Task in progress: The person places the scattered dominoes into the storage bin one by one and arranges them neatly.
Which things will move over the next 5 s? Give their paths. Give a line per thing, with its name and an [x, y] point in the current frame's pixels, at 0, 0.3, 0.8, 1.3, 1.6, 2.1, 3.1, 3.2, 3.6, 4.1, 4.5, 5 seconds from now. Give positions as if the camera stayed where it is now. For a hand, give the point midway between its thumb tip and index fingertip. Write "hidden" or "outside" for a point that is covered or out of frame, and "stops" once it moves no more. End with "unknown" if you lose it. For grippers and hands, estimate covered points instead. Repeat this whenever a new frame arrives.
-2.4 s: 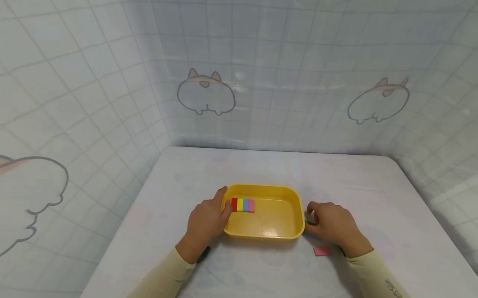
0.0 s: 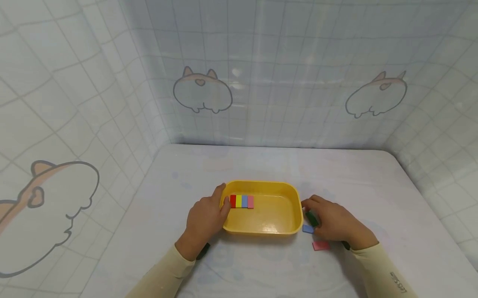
dark green domino: [311, 219] [311, 219] [310, 219] [313, 211] [310, 195] [283, 179] [243, 190] [244, 194] [253, 199] [259, 198] stops
right hand: [303, 221] [303, 221] [302, 220] [305, 211] [303, 195] [276, 181] [237, 193] [237, 196] [246, 201] [253, 198] stops

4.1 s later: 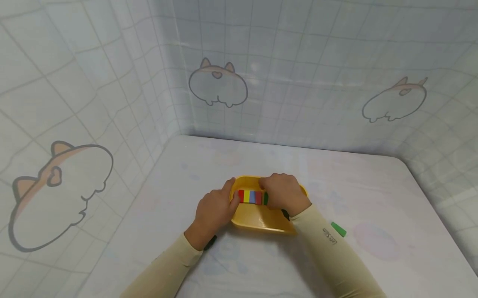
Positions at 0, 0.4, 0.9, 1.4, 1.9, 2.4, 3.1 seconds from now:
right hand: [260, 197] [257, 197] [256, 197] [257, 198] [284, 190] [325, 209] [329, 233]

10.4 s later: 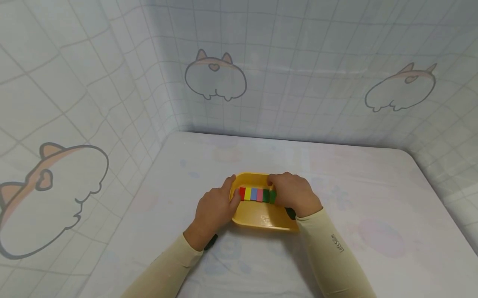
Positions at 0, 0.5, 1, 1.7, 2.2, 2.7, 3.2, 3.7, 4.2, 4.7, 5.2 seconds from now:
right hand: [265, 194] [266, 193] [266, 196] [265, 197] [274, 187] [319, 197] [316, 216] [311, 220] stops

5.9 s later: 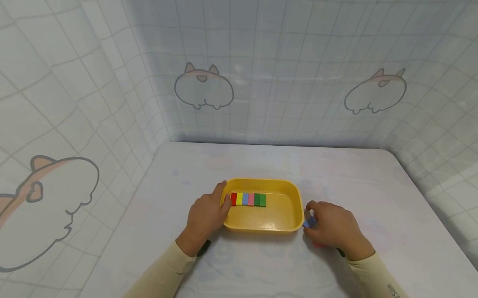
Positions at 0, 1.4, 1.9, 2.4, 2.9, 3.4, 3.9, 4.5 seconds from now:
blue domino: [309, 222] [314, 199] [297, 172] [277, 156] [265, 156] [260, 177] [264, 193] [271, 200]
right hand: [302, 221] [308, 197] [292, 171] [271, 156] [259, 158] [254, 180] [258, 194] [265, 197]

